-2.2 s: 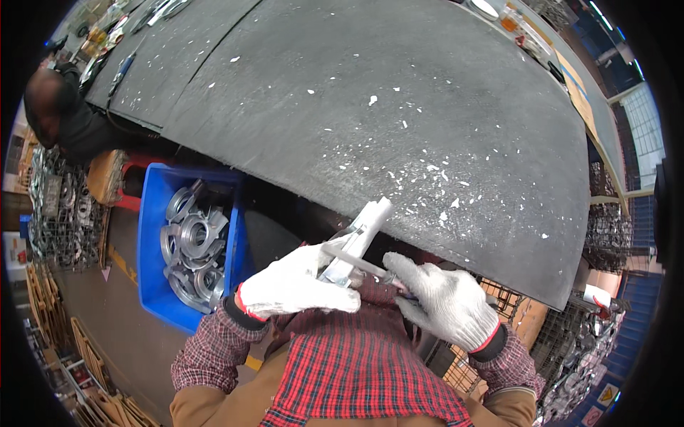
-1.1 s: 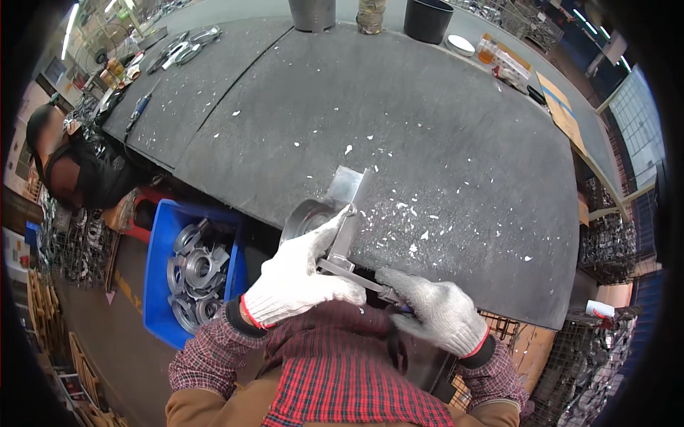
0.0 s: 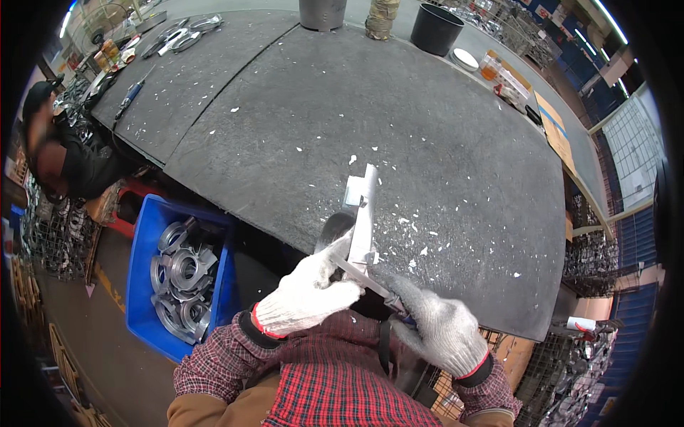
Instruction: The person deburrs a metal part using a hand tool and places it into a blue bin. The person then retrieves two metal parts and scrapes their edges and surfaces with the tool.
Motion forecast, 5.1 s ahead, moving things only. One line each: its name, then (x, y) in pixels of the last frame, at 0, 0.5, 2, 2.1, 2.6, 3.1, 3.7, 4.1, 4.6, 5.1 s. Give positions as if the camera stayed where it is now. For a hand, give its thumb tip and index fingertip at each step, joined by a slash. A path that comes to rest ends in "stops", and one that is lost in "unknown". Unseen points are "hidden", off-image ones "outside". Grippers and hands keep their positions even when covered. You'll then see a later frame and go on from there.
blue-handled pneumatic file: (398, 305) (407, 282) (405, 306) (403, 307) (392, 307) (393, 302) (423, 276) (407, 285) (412, 297) (400, 289)
cast metal housing: (353, 221) (345, 212) (354, 222) (339, 211) (348, 222) (343, 223) (365, 221) (380, 224) (379, 227) (323, 207)
left hand: (360, 290)/(360, 232) (361, 282)/(362, 230) (346, 290)/(357, 251) (347, 286)/(357, 238) (352, 279)/(359, 245) (349, 276)/(358, 250) (353, 292)/(367, 235) (363, 270)/(378, 244) (347, 301)/(369, 259) (345, 272)/(346, 211)
right hand: (395, 320)/(393, 270) (400, 300)/(407, 256) (401, 327)/(394, 277) (396, 330)/(391, 279) (387, 326)/(385, 274) (388, 326)/(384, 276) (415, 298)/(419, 249) (428, 299)/(421, 254) (417, 315)/(409, 267) (390, 317)/(391, 265)

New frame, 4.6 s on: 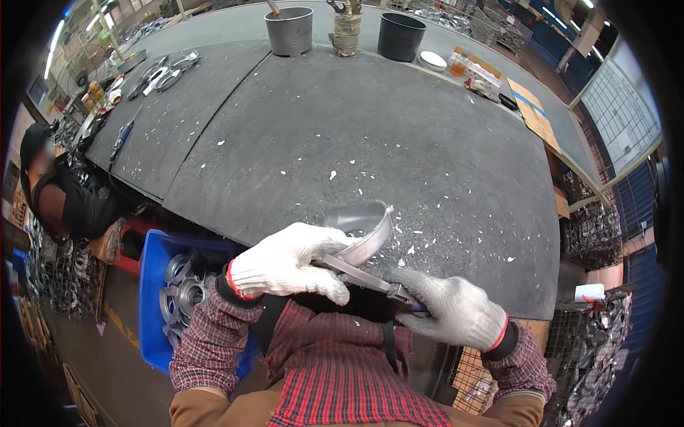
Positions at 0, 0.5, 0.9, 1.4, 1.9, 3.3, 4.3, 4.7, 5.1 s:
blue-handled pneumatic file: (400, 294) (388, 288) (395, 290) (392, 281) (393, 283) (396, 276) (387, 289) (384, 301) (389, 310)
cast metal housing: (358, 233) (307, 222) (324, 244) (329, 240) (336, 238) (330, 248) (334, 265) (339, 271) (310, 247)
left hand: (338, 303)/(354, 263) (333, 277)/(328, 222) (347, 267)/(343, 233) (343, 285)/(347, 259) (338, 268)/(346, 267) (347, 278)/(352, 254) (332, 290)/(350, 270) (333, 300)/(350, 277) (332, 309)/(330, 259)
right hand: (408, 309)/(392, 266) (383, 314)/(377, 266) (381, 314)/(385, 261) (389, 301)/(388, 254) (401, 298)/(396, 258) (407, 290)/(394, 253) (400, 310)/(388, 268) (403, 312)/(382, 279) (388, 333)/(372, 292)

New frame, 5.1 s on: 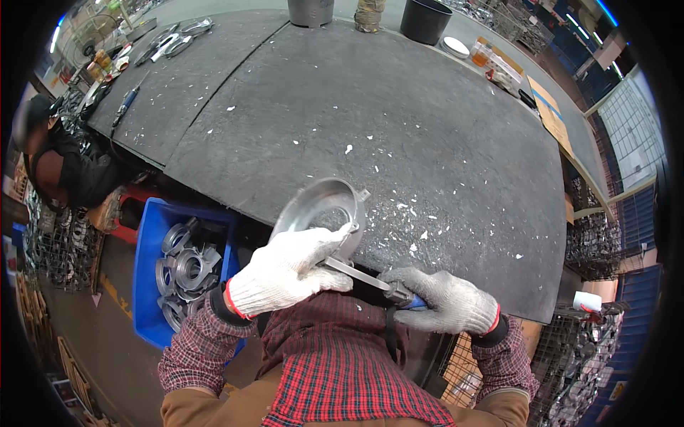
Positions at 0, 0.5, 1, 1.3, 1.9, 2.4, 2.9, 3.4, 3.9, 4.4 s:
blue-handled pneumatic file: (401, 295) (389, 283) (385, 272) (388, 266) (386, 274) (390, 268) (388, 300) (390, 290) (390, 326) (379, 313)
cast metal housing: (323, 221) (329, 233) (335, 224) (336, 224) (338, 235) (339, 241) (339, 233) (338, 234) (337, 231) (312, 224)
left hand: (342, 290)/(343, 236) (342, 257)/(340, 215) (346, 234)/(349, 202) (349, 236)/(351, 205) (342, 275)/(361, 211) (342, 286)/(369, 225) (328, 303)/(361, 220) (336, 306)/(355, 220) (327, 323)/(355, 232) (317, 298)/(332, 222)
right hand: (397, 320)/(384, 275) (382, 305)/(378, 260) (375, 289)/(385, 246) (376, 288)/(384, 243) (386, 294)/(383, 249) (403, 287)/(398, 244) (386, 323)/(374, 280) (391, 307)/(384, 263) (391, 349)/(368, 311) (377, 340)/(357, 304)

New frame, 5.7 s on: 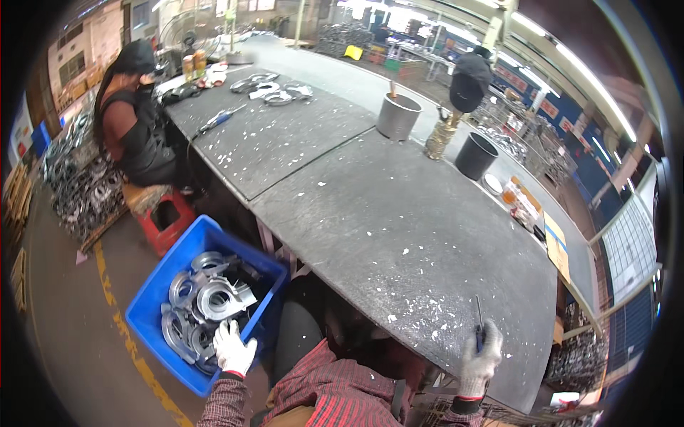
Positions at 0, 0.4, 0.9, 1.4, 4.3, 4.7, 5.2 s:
blue plastic bin: (206, 302) (210, 299) (214, 301) (204, 303) (231, 305) stops
left hand: (253, 342)/(233, 322) (257, 331)/(244, 323) (250, 331)/(238, 328) (245, 334)/(236, 329) (91, 252)/(94, 256) (118, 210)/(123, 216) (118, 203)/(118, 211)
right hand: (474, 339)/(488, 322) (420, 333)/(429, 317) (415, 325)/(418, 315) (408, 329)/(415, 315) (150, 293)/(158, 296) (167, 251)/(174, 254) (258, 116)/(273, 105)

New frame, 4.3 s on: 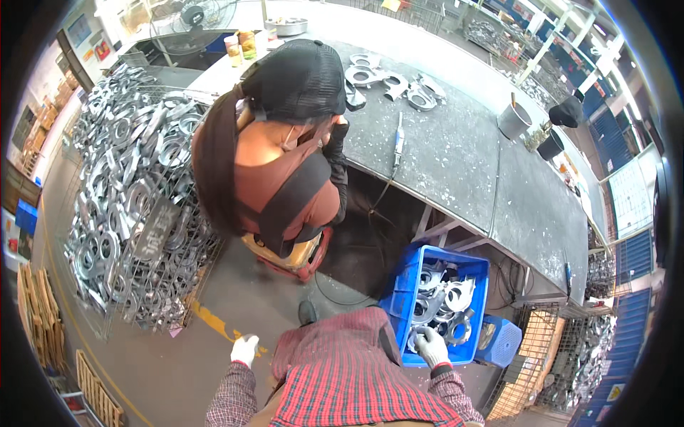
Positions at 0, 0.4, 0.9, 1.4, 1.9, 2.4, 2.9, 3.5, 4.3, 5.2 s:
cast metal housing: (420, 98) (420, 98) (420, 98) (414, 120) (487, 223) (446, 380) (445, 418) (520, 403) (548, 343) (526, 266)
cast metal housing: (432, 86) (432, 86) (432, 86) (431, 102) (502, 214) (476, 385) (473, 421) (535, 408) (579, 311) (560, 264)
left hand: (257, 345)/(258, 345) (323, 298)/(319, 296) (325, 293)/(315, 297) (322, 328)/(308, 335) (304, 304)/(299, 304) (344, 315)/(346, 308) (454, 408)/(449, 408) (518, 399)/(519, 397) (547, 347)/(544, 345) (529, 273)/(518, 264)
right hand: (417, 337)/(417, 334) (425, 301)/(424, 298) (423, 137)/(428, 121) (431, 123)/(439, 117) (493, 244)/(497, 242) (445, 392)/(449, 391) (442, 425)/(445, 422) (512, 417)/(513, 416) (568, 324)/(567, 319) (554, 289)/(554, 285)

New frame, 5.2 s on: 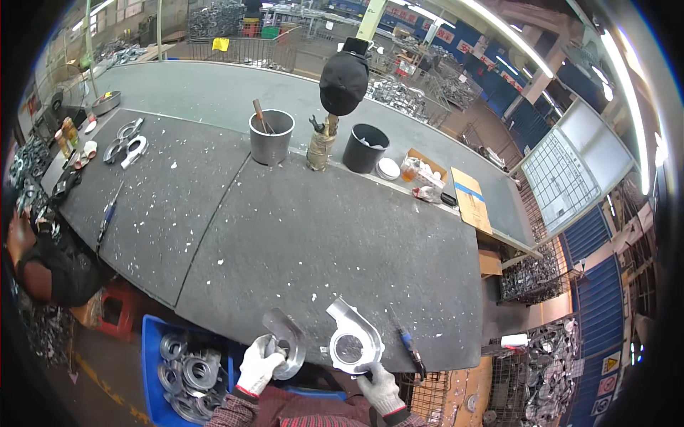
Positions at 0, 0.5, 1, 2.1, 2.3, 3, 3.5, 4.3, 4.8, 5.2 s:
blue-handled pneumatic file: (405, 338) (405, 338) (405, 338) (405, 338) (406, 327) (415, 338) (384, 357) (375, 369) (354, 359) (358, 347)
cast metal housing: (283, 344) (274, 337) (296, 327) (282, 297) stops
cast metal housing: (353, 342) (345, 323) (345, 327) (336, 343) (338, 341) (343, 337) stops
left hand: (280, 357)/(273, 340) (274, 347)/(264, 329) (292, 329)/(279, 315) (319, 356)/(318, 345) (338, 364)/(338, 353) (311, 342)/(325, 335) (316, 337)/(321, 325) (316, 339)/(320, 327) (313, 339)/(317, 329) (313, 342)/(320, 333)
right hand: (359, 375)/(364, 367) (350, 352)/(353, 344) (355, 352)/(355, 347) (403, 341)/(417, 326) (410, 347)/(425, 331) (416, 363)/(412, 352) (378, 377)/(389, 347) (387, 385)/(373, 366) (361, 368)/(349, 349) (364, 359)/(356, 336)

